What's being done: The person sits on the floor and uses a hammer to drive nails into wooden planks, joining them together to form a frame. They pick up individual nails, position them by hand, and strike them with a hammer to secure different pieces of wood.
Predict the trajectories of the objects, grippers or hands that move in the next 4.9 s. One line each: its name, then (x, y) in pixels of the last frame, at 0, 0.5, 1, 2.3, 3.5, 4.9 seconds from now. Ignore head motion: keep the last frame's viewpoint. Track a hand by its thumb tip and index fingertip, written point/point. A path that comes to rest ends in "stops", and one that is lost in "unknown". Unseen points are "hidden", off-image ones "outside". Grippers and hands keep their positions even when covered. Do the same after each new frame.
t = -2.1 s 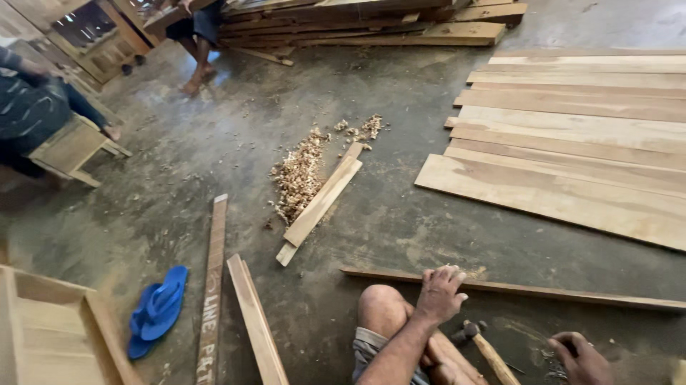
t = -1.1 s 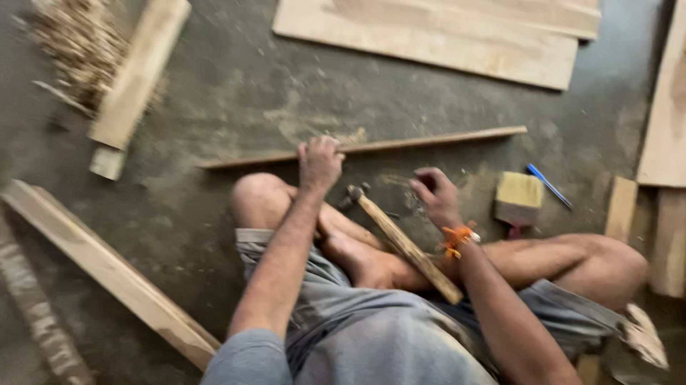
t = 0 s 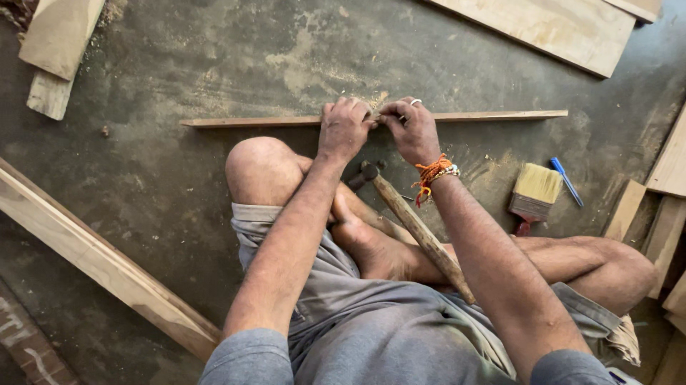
long thin wooden strip: (375, 119) (375, 123) (388, 123) (379, 118) (374, 119) (379, 113)
wooden-handled hammer: (416, 227) (416, 227) (416, 227) (406, 153) (415, 137) (424, 125)
right hand: (385, 119)/(385, 112) (385, 121)/(382, 116) (376, 123)/(380, 117) (395, 184)/(412, 139) (403, 173)/(421, 128) (405, 160)/(430, 116)

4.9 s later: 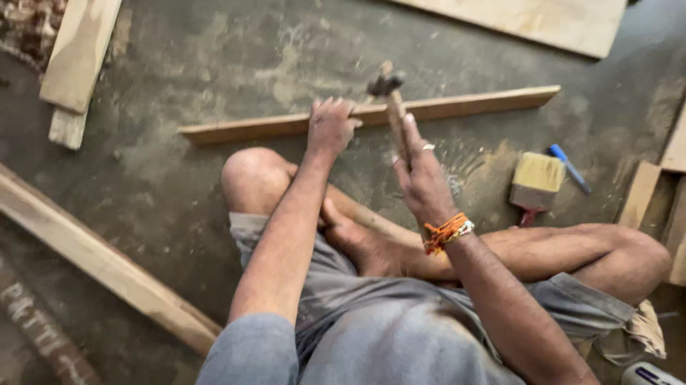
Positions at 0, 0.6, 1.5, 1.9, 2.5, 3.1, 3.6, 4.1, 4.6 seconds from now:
long thin wooden strip: (371, 115) (369, 118) (291, 115) (294, 121) (322, 106) (295, 119) (272, 122) stops
wooden-handled hammer: (400, 126) (389, 137) (417, 223) stops
small steel nail: hidden hidden hidden hidden hidden hidden (482, 158) (461, 147) (455, 141)
left hand: (360, 123)/(353, 112) (358, 124)/(353, 111) (277, 108)/(278, 106) (359, 130)/(355, 101) (377, 114)/(377, 94) (352, 120)/(345, 123) (361, 126)/(357, 108) (373, 126)/(368, 109) (387, 124)/(384, 107)
right hand: (395, 160)/(413, 115) (386, 164)/(397, 121) (452, 175)/(455, 165) (448, 168)/(450, 168) (443, 153)/(450, 152) (460, 160)/(457, 154) (490, 162)/(495, 151) (474, 154)/(472, 145) (460, 146)/(459, 132)

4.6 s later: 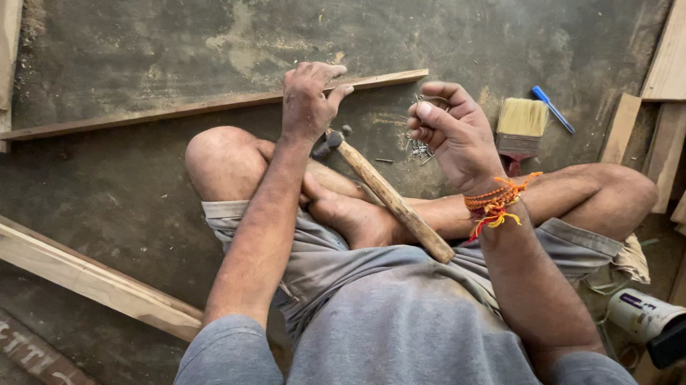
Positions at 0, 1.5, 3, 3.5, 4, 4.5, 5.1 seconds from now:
long thin wooden strip: (217, 105) (174, 104) stops
wooden-handled hammer: (388, 195) (384, 191) (440, 102) stops
small steel nail: (422, 101) (388, 87) stops
left hand: (349, 87)/(343, 68) (381, 84)/(362, 78) (373, 78)/(362, 77) (376, 85)/(363, 73) stops
right hand: (428, 107)/(427, 89) (375, 196)/(371, 169) (445, 122)/(447, 85) (449, 123)/(452, 84) stops

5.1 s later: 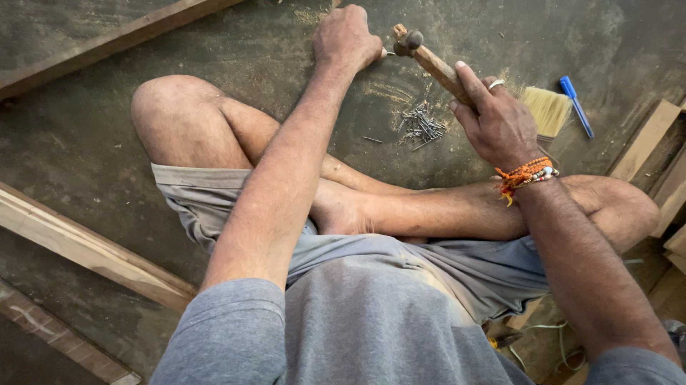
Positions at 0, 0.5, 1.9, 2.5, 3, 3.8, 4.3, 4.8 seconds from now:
long thin wooden strip: (114, 42) (114, 42) (114, 42) (114, 42) (114, 42) (168, 21) (163, 50) (151, 44)
wooden-handled hammer: (450, 79) (450, 79) (441, 76) (457, 69) (484, 132) (469, 113) stops
small steel nail: hidden hidden hidden hidden hidden hidden (379, 20) (364, 17)
left hand: (377, 51)/(361, 34) (382, 52)/(361, 35) (377, 45)/(359, 35) (377, 49)/(358, 33) (378, 51)/(362, 45) outside (326, 34)/(330, 22) (328, 35)/(329, 19)
right hand: (453, 108)/(462, 64) (452, 107)/(460, 63) (448, 106)/(456, 62) (454, 103)/(479, 47) (475, 108)/(489, 93) (387, 58)/(397, 52) (387, 22)/(385, 14) (371, 14)/(372, 9)

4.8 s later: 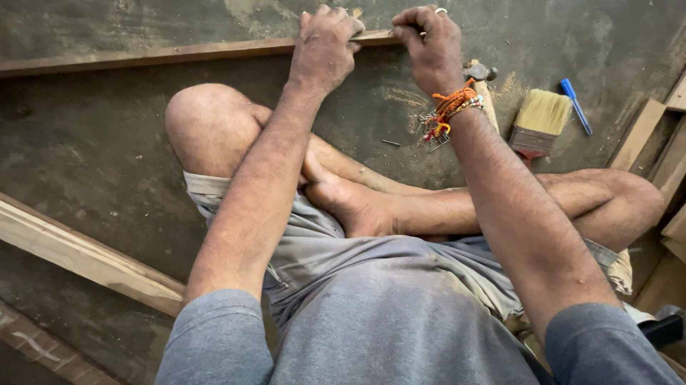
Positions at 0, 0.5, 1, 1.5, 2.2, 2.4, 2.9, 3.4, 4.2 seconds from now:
long thin wooden strip: (198, 52) (204, 55) (205, 54) (214, 50) (217, 51) (219, 48) (213, 43) (204, 42) (195, 44)
wooden-handled hammer: (486, 107) (486, 107) (486, 107) (476, 107) (439, 84) (433, 81) (467, 68) (459, 64) (459, 59)
small steel nail: (393, 29) (392, 34) (375, 34) (388, 32) (391, 34) hidden hidden hidden hidden
left hand: (357, 45)/(359, 30) (391, 36)/(384, 33) (388, 36)/(383, 34) (389, 33)/(385, 30) (390, 32)/(388, 30) (392, 35)/(387, 29) (382, 43)/(372, 33) (375, 34)/(367, 29) (379, 39)/(368, 28)
right hand: (400, 26)/(401, 22) (395, 33)/(398, 25) (439, 86)/(481, 47) (458, 135)/(500, 81) (430, 120)/(454, 57) (429, 123)/(449, 62) (448, 99)/(490, 35) (442, 93)/(478, 34) (452, 85)/(473, 23)

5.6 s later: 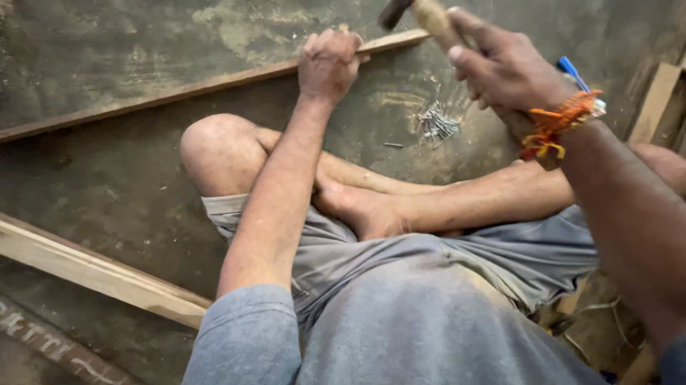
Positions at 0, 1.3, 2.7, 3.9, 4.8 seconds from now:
long thin wooden strip: (210, 84) (209, 82) (221, 165) outside (50, 306)
wooden-handled hammer: (466, 59) (432, 88) (435, 119) stops
left hand: (370, 52)/(359, 46) (368, 52)/(352, 46) (71, 214)/outside outside (26, 294)/(4, 294)
right hand: (456, 53)/(455, 10) (423, 92)/(435, 41) (436, 169)/(401, 144) (351, 196)/(326, 175) (411, 138)/(431, 107)

